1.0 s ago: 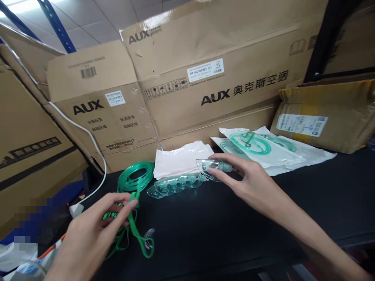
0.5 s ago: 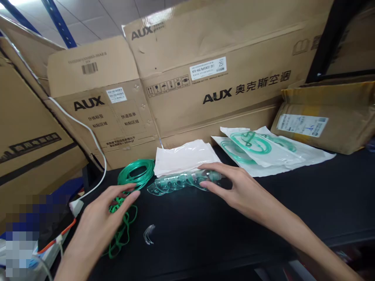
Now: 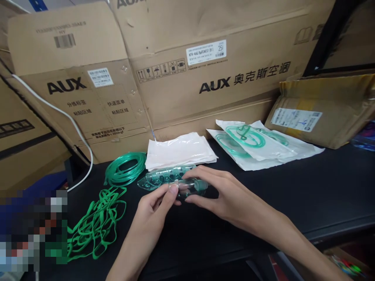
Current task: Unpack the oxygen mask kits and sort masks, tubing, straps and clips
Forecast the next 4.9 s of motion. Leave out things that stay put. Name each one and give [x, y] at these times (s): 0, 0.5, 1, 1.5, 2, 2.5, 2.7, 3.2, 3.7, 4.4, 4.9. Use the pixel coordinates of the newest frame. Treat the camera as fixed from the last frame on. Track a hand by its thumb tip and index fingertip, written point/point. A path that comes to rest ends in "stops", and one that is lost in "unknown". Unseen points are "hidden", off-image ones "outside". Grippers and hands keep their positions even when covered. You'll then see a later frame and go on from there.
clear green oxygen mask: [189, 188] [188, 192] [187, 193] [188, 187] [191, 192] [191, 191] [193, 187] [190, 187] [194, 188] [199, 201] [193, 195]
metal nose clip: [176, 185] [176, 187] [175, 184] [177, 183] [181, 192] [182, 189] [185, 182] [181, 182] [185, 184] [186, 198] [180, 196]
left hand: [178, 185]/[186, 183] [178, 186]/[185, 192] [177, 186]/[182, 193] [177, 185]/[183, 189] [177, 190]/[182, 185] [181, 188]/[176, 182] [183, 188]/[180, 185] [181, 189]/[183, 192] [186, 191]/[188, 193] [187, 207]/[191, 186] [183, 203]/[185, 185]
right hand: [190, 199]/[181, 181] [188, 207]/[183, 193] [185, 211]/[182, 196] [184, 189]/[177, 177] [187, 194]/[178, 179] [187, 185]/[176, 182] [188, 180]/[179, 176] [185, 184]/[177, 175] [190, 186]/[180, 177] [190, 186]/[184, 190] [194, 209]/[186, 188]

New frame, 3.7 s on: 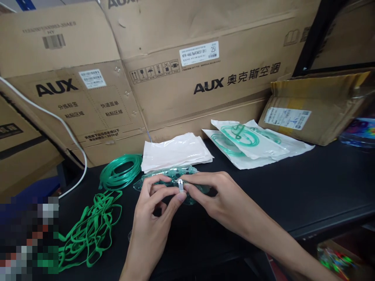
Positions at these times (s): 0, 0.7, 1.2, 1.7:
clear green oxygen mask: [190, 189] [195, 202] [189, 196] [189, 193]
metal nose clip: [181, 186] [182, 200] [176, 198] [176, 197]
left hand: [181, 193]/[184, 194] [183, 209]/[187, 187] [179, 205]/[181, 187] [178, 205]/[183, 184]
right hand: [185, 187]/[176, 178] [186, 188]/[180, 191] [190, 210]/[182, 190] [188, 205]/[181, 190]

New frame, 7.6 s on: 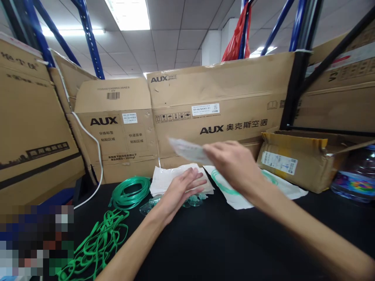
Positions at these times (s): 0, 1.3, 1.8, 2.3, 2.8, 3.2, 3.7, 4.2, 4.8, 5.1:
white and clear kit pouch: [192, 151] [182, 171] [201, 178] [182, 172] [185, 177] stops
coiled green tubing: [190, 151] [182, 170] [197, 175] [255, 164] [231, 199] [206, 235] [204, 240] [200, 242] stops
clear green oxygen mask: hidden [179, 158] [187, 170] [240, 163] [215, 194] [192, 222] [192, 220] [179, 233] [180, 235] [181, 236]
green elastic strap: hidden [181, 164] [190, 173] [240, 169] [217, 202] [195, 234] [195, 230] [190, 242] [189, 245] [189, 246]
left hand: [197, 169]/[201, 167] [186, 182]/[182, 168] [166, 168]/[165, 174] [157, 169]/[155, 170] [186, 182]/[183, 169] [184, 187]/[182, 179] [188, 178]/[186, 175] [186, 203]/[187, 207] [192, 224]/[192, 241] [192, 224]/[190, 242]
right hand: [212, 154]/[206, 154] [201, 181]/[200, 176] [211, 173]/[213, 177] [270, 160]/[270, 167] unknown

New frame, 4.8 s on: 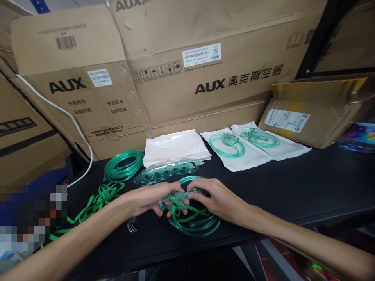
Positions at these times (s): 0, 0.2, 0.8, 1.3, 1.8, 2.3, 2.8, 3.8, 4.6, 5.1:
coiled green tubing: [195, 206] [195, 206] [194, 206] [197, 207] [200, 204] [199, 207] [204, 212] [199, 156] [121, 163] [121, 163]
clear green oxygen mask: [174, 201] [175, 202] [178, 212] [157, 215] [178, 200] [183, 207] [183, 207] [199, 179] [202, 179] [201, 175]
green elastic strap: [183, 209] [184, 210] [185, 215] [153, 212] [175, 199] [181, 209] [181, 209] [190, 178] [200, 175] [197, 170]
left hand: [187, 190]/[187, 205] [186, 190]/[186, 205] [175, 207]/[180, 214] [160, 208]/[163, 210] [188, 190]/[186, 188] [211, 186]/[207, 185] [209, 187]/[209, 181] [184, 131]/[184, 136] [111, 149]/[106, 151] [184, 178]/[187, 169]
right hand: [188, 193]/[187, 198] [190, 192]/[186, 202] [190, 198]/[186, 209] [190, 191]/[190, 197] [214, 201]/[206, 199] [216, 233]/[210, 225] [226, 232]/[219, 228] [210, 186]/[203, 176] [211, 185]/[202, 179] [203, 182]/[198, 170]

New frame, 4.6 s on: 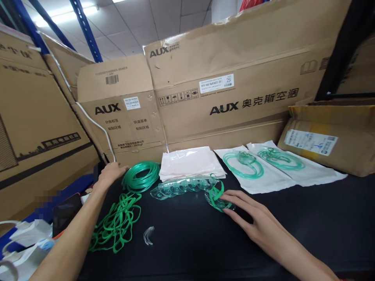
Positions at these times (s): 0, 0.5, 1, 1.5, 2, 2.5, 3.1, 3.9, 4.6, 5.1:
clear green oxygen mask: [218, 198] [217, 194] [199, 192] [200, 194] [231, 168] [204, 192] [217, 182] [212, 186] [205, 192] [212, 183]
green elastic strap: [217, 194] [213, 189] [191, 180] [194, 190] [210, 187] [200, 205] [208, 204] [214, 211] [205, 245] [206, 248]
left hand: [134, 160]/[128, 162] [202, 195]/[204, 186] [196, 197]/[194, 201] [197, 202]/[197, 206] [188, 202]/[191, 207] [198, 206]/[200, 207] [196, 207]/[199, 213] [196, 201]/[198, 194] [196, 202]/[197, 208] [198, 208]/[201, 217]
right hand: [227, 205]/[218, 199] [219, 202]/[214, 188] [199, 195]/[200, 192] [196, 195]/[194, 183] [229, 169]/[227, 157] [201, 202]/[199, 185] [213, 187]/[208, 171] [210, 190]/[207, 172] [203, 202]/[193, 175] [210, 191]/[201, 166]

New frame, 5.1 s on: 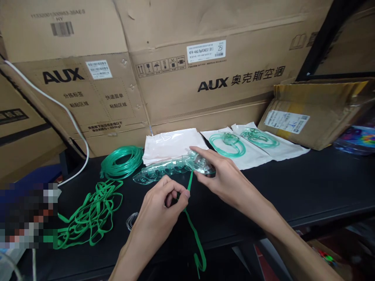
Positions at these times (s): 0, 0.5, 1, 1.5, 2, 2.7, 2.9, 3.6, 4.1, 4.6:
clear green oxygen mask: [199, 163] [191, 170] [190, 172] [202, 159] [204, 158] [204, 159] [207, 159] [205, 160] [198, 164] [181, 179]
green elastic strap: [193, 226] [193, 223] [195, 227] [195, 228] [191, 234] [187, 200] [179, 201] [101, 199] hidden hidden
left hand: [185, 189]/[187, 198] [183, 183]/[184, 191] [181, 182]/[182, 184] [191, 198]/[188, 191] [186, 213]/[197, 202] [173, 210]/[191, 196] [177, 197]/[192, 185] [93, 190]/[100, 183] [139, 185]/[140, 176] [171, 173]/[176, 186]
right hand: [197, 171]/[188, 146] [190, 178]/[179, 153] [187, 180]/[177, 155] [202, 164]/[194, 141] [203, 164]/[194, 142] [202, 165]/[191, 142] [204, 162]/[194, 139] [203, 164]/[192, 142] [197, 169]/[186, 147] [182, 187]/[175, 159]

